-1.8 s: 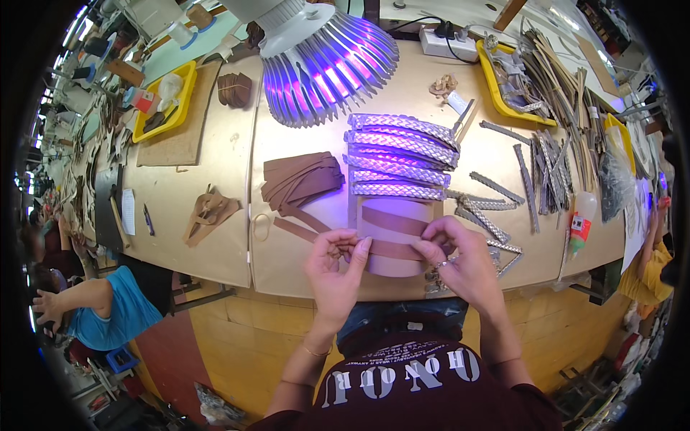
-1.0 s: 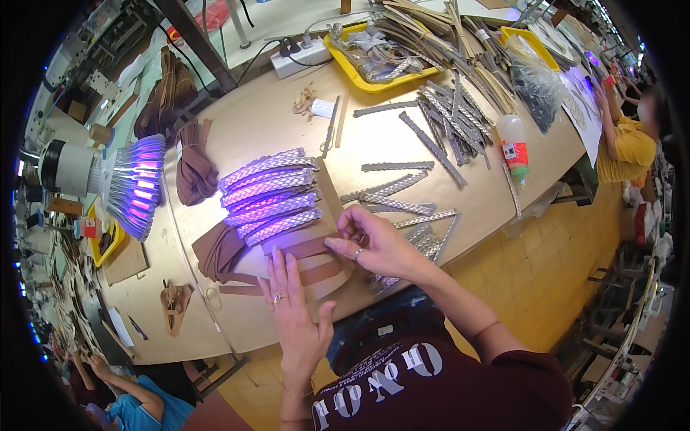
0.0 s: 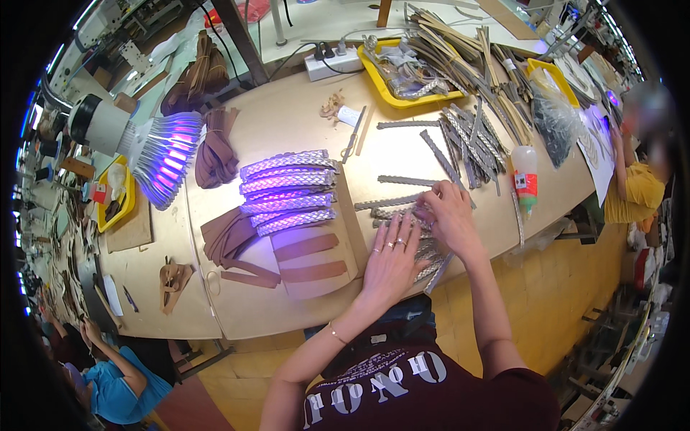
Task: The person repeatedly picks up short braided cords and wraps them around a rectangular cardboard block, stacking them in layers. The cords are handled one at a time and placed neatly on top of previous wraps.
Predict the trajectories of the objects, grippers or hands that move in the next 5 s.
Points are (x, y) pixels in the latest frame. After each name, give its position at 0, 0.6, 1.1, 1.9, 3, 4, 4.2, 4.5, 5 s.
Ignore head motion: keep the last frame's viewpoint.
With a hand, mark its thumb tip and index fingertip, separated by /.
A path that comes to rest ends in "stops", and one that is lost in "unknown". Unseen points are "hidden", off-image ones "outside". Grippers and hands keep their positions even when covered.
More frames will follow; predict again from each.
silver braided cord: (403, 214) (359, 234) (273, 216) (281, 205) (296, 255) (292, 253) (294, 252) (312, 249) (321, 251)
left hand: (426, 259)/(417, 224) (336, 252)/(318, 210) (239, 229)/(240, 204) (260, 215)/(253, 202) (323, 283)/(303, 261) (320, 286)/(301, 261) (320, 284)/(298, 258) (318, 284)/(295, 256) (307, 286)/(291, 261)
right hand: (423, 213)/(425, 204) (410, 233)/(402, 240) (331, 216)/(331, 189) (338, 213)/(345, 213) (310, 249)/(316, 230) (309, 249)/(318, 225) (308, 251)/(316, 224) (335, 248)/(351, 234) (341, 244)/(358, 248)

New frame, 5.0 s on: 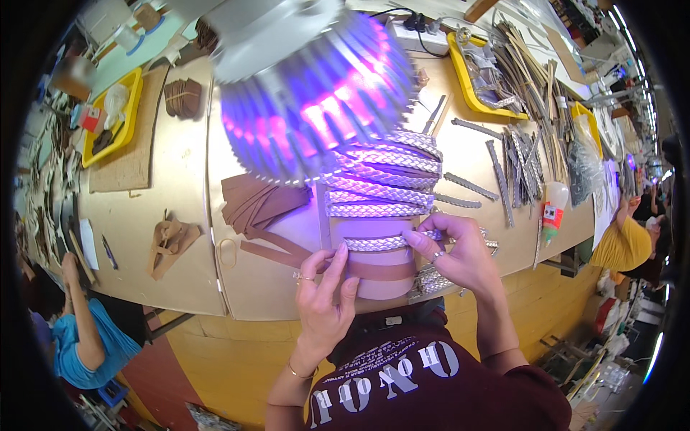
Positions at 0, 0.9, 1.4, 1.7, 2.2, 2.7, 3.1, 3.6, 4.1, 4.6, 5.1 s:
brown flat strip: (381, 272) (381, 272) (381, 272) (381, 272) (377, 268) (379, 236) stops
silver braided cord: (386, 242) (371, 243) (366, 243) (364, 223) (376, 207) (376, 207) (376, 207) (376, 207) hidden hidden hidden
silver braided cord: (471, 186) (471, 186) (471, 186) (471, 186) (471, 186) (471, 186) (471, 185) (475, 189) (363, 235) (377, 210) (364, 215)
left hand: (356, 276)/(345, 246) (397, 293)/(377, 247) (403, 295)/(379, 247) (354, 306)/(313, 276) (339, 266)/(334, 255) (315, 232)/(313, 222) (296, 278)/(290, 262) (351, 296)/(349, 278) (333, 223)/(313, 184) (350, 206)/(332, 162) (356, 212)/(332, 166)
right hand: (408, 239)/(420, 244) (409, 237)/(409, 246) (396, 241)/(398, 245) (425, 222)/(427, 224) (395, 274)/(410, 261) (425, 226)/(439, 206) (478, 194)/(485, 186) (482, 207)/(477, 200) (433, 225)/(397, 214) (439, 222)/(432, 211) (406, 229)/(396, 191)

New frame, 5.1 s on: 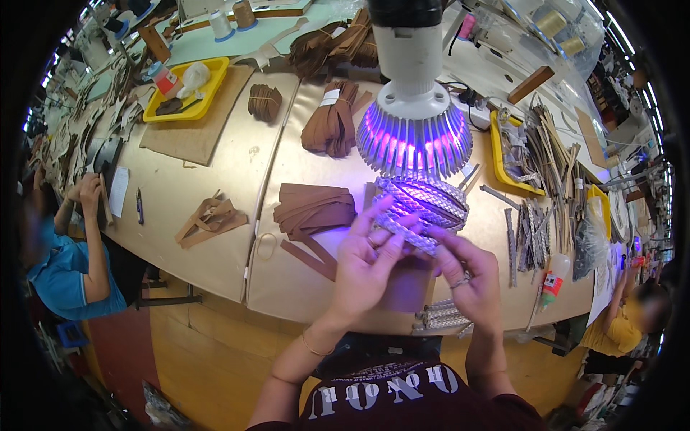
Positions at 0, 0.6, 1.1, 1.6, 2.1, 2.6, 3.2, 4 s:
silver braided cord: (408, 234) (403, 236) (434, 227) (412, 262) (412, 259) (413, 260) (416, 261) (423, 268)
left hand: (400, 232)/(388, 195) (396, 275)/(383, 254) (413, 299)/(401, 279) (401, 295)/(393, 267) (406, 293)/(399, 269) (405, 294)/(399, 268) (407, 296)/(400, 267) (400, 294)/(389, 258)
right hand: (434, 254)/(431, 226) (415, 228)/(401, 212) (441, 243)/(434, 226) (426, 259)/(435, 236) (426, 259)/(446, 238) (425, 260)/(453, 242) (424, 261)/(452, 242) (439, 270)/(444, 271)

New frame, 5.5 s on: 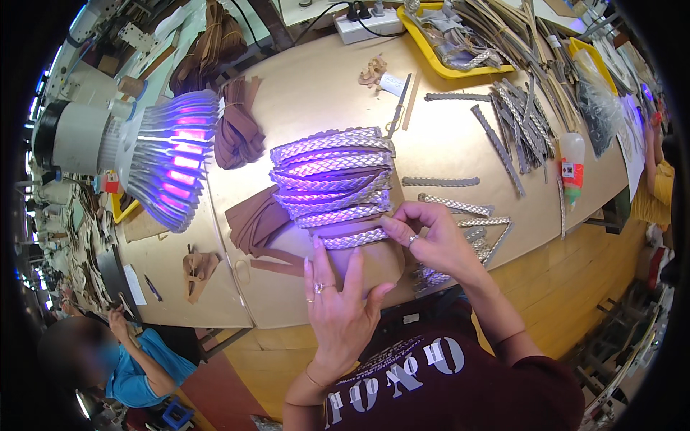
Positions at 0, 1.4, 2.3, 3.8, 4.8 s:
brown flat strip: (278, 267) (278, 267) (284, 267) (357, 274) (355, 250)
silver braided cord: (354, 238) (354, 239) (342, 213) stops
left hand: (391, 281)/(355, 249) (404, 280)/(365, 245) (292, 273)/(282, 267) (322, 286)/(297, 252) (291, 283)/(285, 274)
right hand: (383, 224)/(392, 233) (378, 223)/(392, 230) (444, 172)/(461, 198) (388, 242)/(397, 233) (500, 247)/(496, 237)

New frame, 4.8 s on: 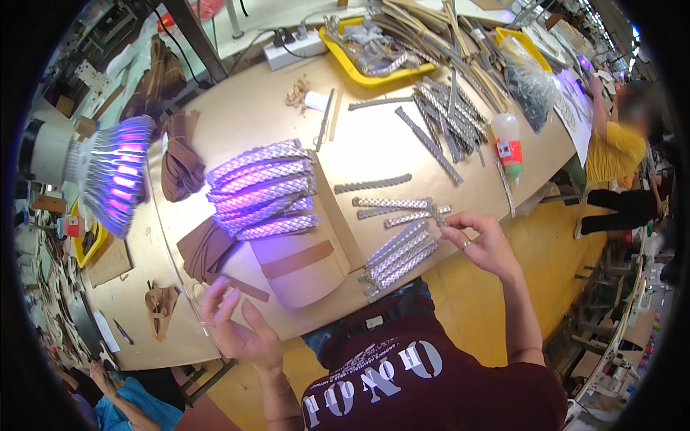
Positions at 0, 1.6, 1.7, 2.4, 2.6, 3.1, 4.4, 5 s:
silver braided cord: (439, 221) (294, 273) (295, 260) (285, 268) (283, 269) (285, 268) (303, 259) (302, 259)
left hand: (242, 300)/(234, 291) (283, 289)/(277, 277) (291, 292)/(278, 278) (314, 288)/(291, 272) (314, 289)/(290, 272) (315, 290)/(292, 273) (309, 302)/(290, 274) (322, 301)/(290, 273)
right hand: (445, 235)/(440, 226) (322, 264)/(313, 247) (322, 254)/(314, 228) (301, 260)/(300, 224) (299, 261)/(298, 225) (297, 258)/(297, 232) (334, 238)/(354, 247) (335, 239)/(359, 245)

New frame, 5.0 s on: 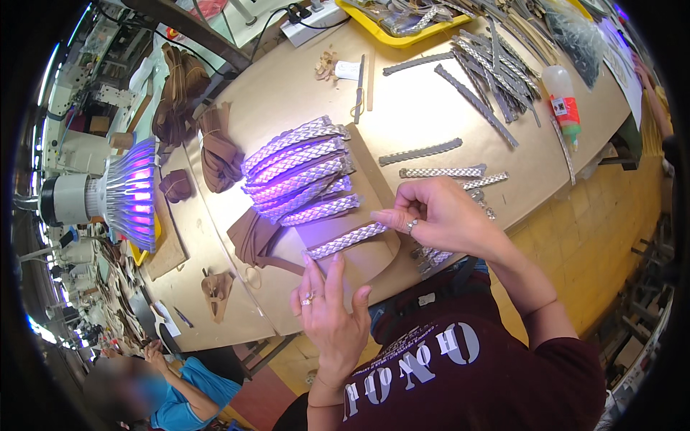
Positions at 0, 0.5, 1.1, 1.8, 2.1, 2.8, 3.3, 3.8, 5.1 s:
brown flat strip: (284, 264) (284, 264) (284, 264) (300, 258) (303, 283) (351, 247) (336, 243) stops
silver braided cord: (347, 240) (345, 244) (340, 227) (317, 210) (317, 210) (317, 210) (317, 210) (317, 210) hidden
silver braided cord: hidden hidden hidden hidden hidden hidden (442, 220) (435, 227) (273, 223)
left hand: (368, 283)/(334, 255) (372, 286)/(335, 258) (361, 290)/(317, 267) (282, 253)/(277, 260) (313, 283)/(303, 282) (315, 262)/(304, 251) (282, 293)/(266, 284) (444, 280)/(446, 262) (267, 230)/(251, 202)
right hand: (379, 219)/(406, 223) (370, 220)/(391, 226) (382, 204)/(410, 211) (369, 109)/(408, 128) (330, 290)/(323, 260) (390, 222)/(392, 206) (463, 199)/(468, 186) (451, 231)/(450, 222) (304, 209)/(292, 189)

